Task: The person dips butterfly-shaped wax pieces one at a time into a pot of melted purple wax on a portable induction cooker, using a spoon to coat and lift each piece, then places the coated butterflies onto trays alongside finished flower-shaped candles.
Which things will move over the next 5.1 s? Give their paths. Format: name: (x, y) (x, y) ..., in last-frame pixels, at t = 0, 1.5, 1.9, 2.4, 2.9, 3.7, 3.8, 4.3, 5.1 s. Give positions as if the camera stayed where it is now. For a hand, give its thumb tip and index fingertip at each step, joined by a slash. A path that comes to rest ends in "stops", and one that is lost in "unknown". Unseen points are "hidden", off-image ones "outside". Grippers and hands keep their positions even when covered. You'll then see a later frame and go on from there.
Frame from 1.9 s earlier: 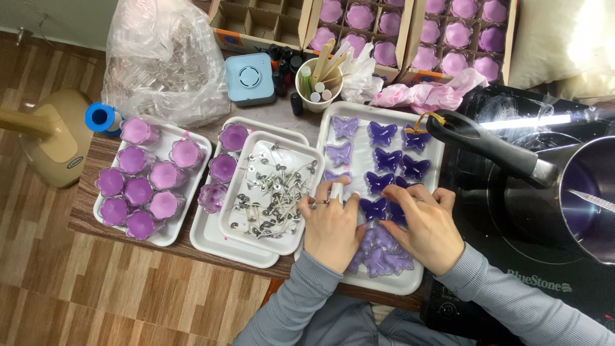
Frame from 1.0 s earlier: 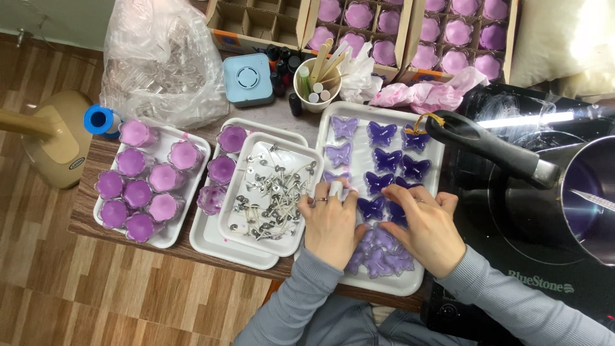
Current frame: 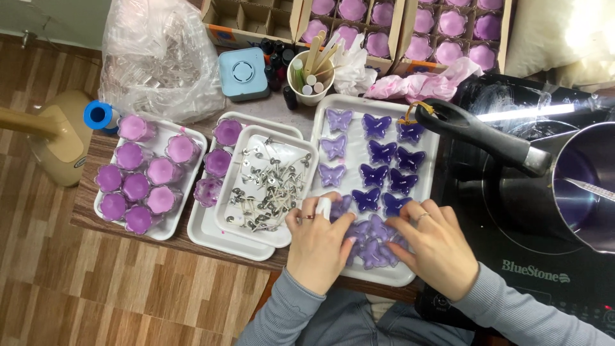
small white tray of candle wicks: (267, 186) (267, 186) (268, 191) (270, 189) (254, 143) (245, 17) (247, 9) (255, 9) outside
left hand: (352, 240)/(352, 218) (330, 234)/(306, 208) (222, 226)/(199, 207) (225, 227)/(208, 212) (199, 193)/(181, 172) (200, 61)/(183, 47) (205, 52)/(190, 40) (213, 37)/(202, 27) (210, 22)/(188, 7)
right hand: (388, 247)/(388, 220) (346, 199)/(344, 181) (323, 158)/(319, 145) (313, 150)/(314, 143) (311, 99)/(307, 85) outside outside outside outside

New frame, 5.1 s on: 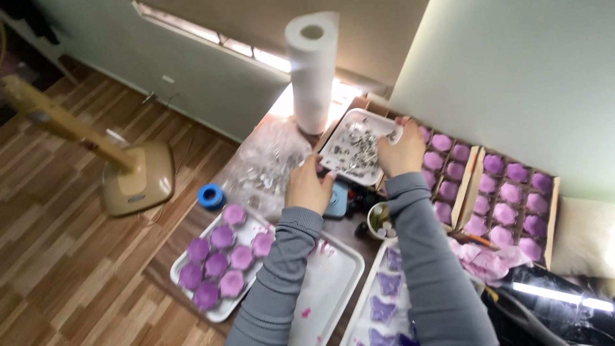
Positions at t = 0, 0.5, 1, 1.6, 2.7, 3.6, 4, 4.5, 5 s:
left hand: (333, 174)/(320, 157) (312, 281)/(312, 258) outside outside outside outside outside outside outside
right hand: (382, 139)/(399, 123) (340, 246)/(338, 223) outside outside outside outside outside outside outside

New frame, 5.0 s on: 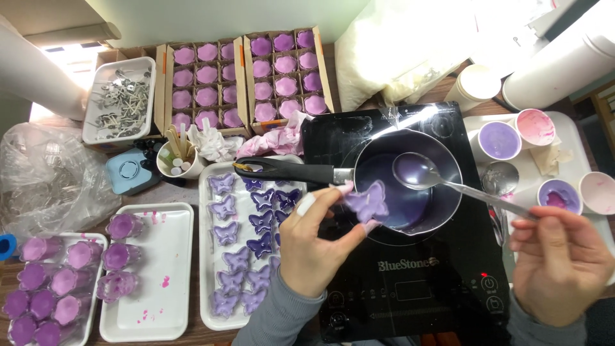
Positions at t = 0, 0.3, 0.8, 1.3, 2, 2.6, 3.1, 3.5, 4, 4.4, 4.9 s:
long metal spoon: (466, 190) (481, 189) (475, 196) (469, 210) (443, 188) (413, 208) (447, 185) (473, 182) (467, 195) (461, 212) (473, 177)
purple butterfly candle in clear mold: (367, 202) (384, 187) (391, 185) (386, 183) (364, 194) (348, 194) (362, 190) (373, 191) (376, 189) (377, 189) (365, 188)
left hand: (370, 224)/(344, 189) (392, 211)/(363, 178) (399, 205)/(372, 176) (397, 205)/(368, 175) (370, 215)/(341, 184) (357, 215)/(325, 185) (368, 213)/(340, 182) (381, 211)/(355, 182) (386, 208)/(357, 179) (387, 209)/(357, 180) (374, 210)/(344, 179)
right hand: (547, 219)/(537, 218) (585, 228)/(568, 224) (576, 241)/(559, 236) (554, 268)/(551, 268) (489, 202)/(487, 198) (463, 216)/(457, 212) (518, 198)/(510, 197) (569, 204)/(554, 204) (569, 234)/(553, 231) (532, 261)/(539, 263) (556, 196)/(549, 192)

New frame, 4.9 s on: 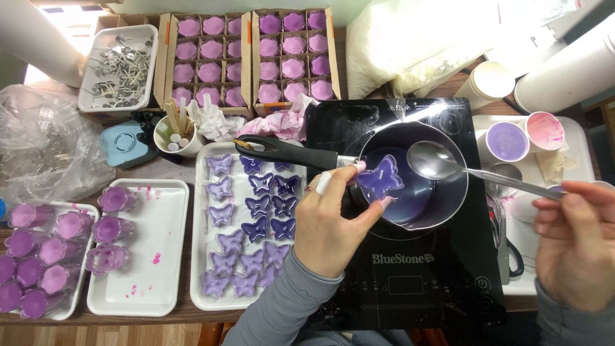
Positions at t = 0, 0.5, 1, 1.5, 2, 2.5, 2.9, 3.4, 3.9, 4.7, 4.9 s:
long metal spoon: (485, 176) (448, 179) (419, 202) (447, 189) (486, 173) (479, 192) (476, 198) (469, 173) (421, 202) (473, 171) (488, 163)
purple butterfly candle in clear mold: (380, 178) (374, 183) (366, 180) (370, 178) (386, 175) (390, 175) (388, 176) (381, 175) (371, 175) (377, 177) (381, 175)
left hand: (386, 201)/(358, 166) (380, 207)/(353, 172) (373, 202)/(343, 169) (376, 201)/(348, 166) (392, 201)/(365, 165) (397, 197)/(370, 165) (395, 198)/(368, 165) (385, 199)/(360, 164) (376, 197)/(350, 163) (380, 200)/(356, 165) (385, 198)/(360, 165)
right hand: (572, 201)/(565, 196) (503, 196)/(497, 190) (470, 206)/(464, 198) (515, 200)/(503, 198) (585, 196)/(566, 200) (585, 236)/(564, 227) (577, 252)/(561, 238) (546, 187)/(532, 191) (474, 201)/(467, 194) (558, 186)/(546, 187) (590, 183)/(570, 184)

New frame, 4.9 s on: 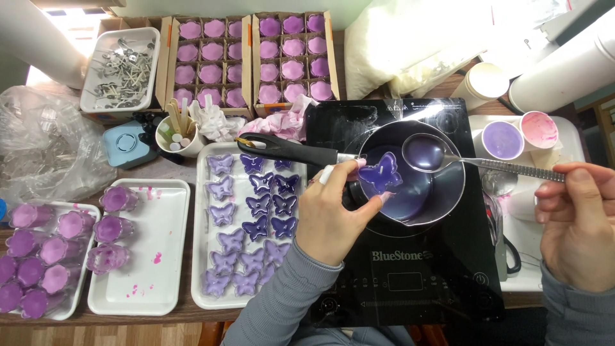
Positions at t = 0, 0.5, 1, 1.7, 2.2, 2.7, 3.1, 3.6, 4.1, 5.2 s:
long metal spoon: (483, 163) (475, 170) (482, 175) (454, 178) (437, 185) (430, 181) (430, 181) (430, 181) (430, 181) hidden
purple butterfly candle in clear mold: (381, 173) (386, 169) (388, 169) (385, 174) (370, 188) (338, 206) (302, 224) (244, 240) (211, 244) (187, 219)
left hand: (385, 196)/(361, 163) (391, 191)/(366, 159) (393, 192)/(368, 160) (387, 198)/(361, 156) (372, 210)/(337, 169) (330, 232)/(291, 192) (285, 255)/(244, 215) (222, 276)/(174, 237) (184, 281)/(141, 247) (171, 241)/(137, 212)
right hand: (580, 182)/(562, 183) (574, 188)/(556, 185) (592, 205)/(568, 203) (521, 180)/(509, 183) (488, 192)/(483, 186) (486, 210)/(498, 208) (323, 257)/(322, 207) (242, 268)/(223, 204) (204, 268)/(177, 210) (180, 234)/(148, 191)

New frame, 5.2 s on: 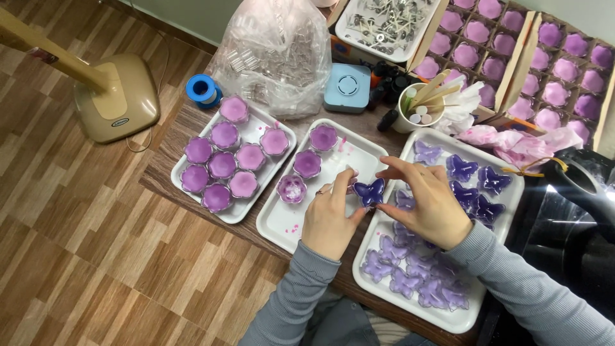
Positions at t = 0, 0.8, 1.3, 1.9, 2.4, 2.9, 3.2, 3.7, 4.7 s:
purple butterfly candle in clear mold: (369, 192) (356, 176) (355, 172) (354, 170) stops
lavender butterfly candle in clear mold: (406, 234) (406, 234) (406, 234) (406, 234) (406, 234) (406, 234) (406, 234) (404, 230) (437, 270)
left hand: (363, 211)/(351, 169) (349, 192)/(341, 156) (349, 189)/(339, 152) (349, 186)/(338, 152) (356, 192)/(345, 157) (386, 227)/(388, 211) (391, 226)/(389, 215) (393, 224)/(391, 205) (430, 286)/(430, 247)
right hand: (381, 211)/(383, 157) (364, 189)/(363, 140) (363, 184)/(360, 137) (363, 180)/(361, 136) (396, 191)/(401, 141) (428, 236)/(422, 210) (416, 245)/(408, 212) (414, 243)/(403, 202) (456, 290)/(469, 252)

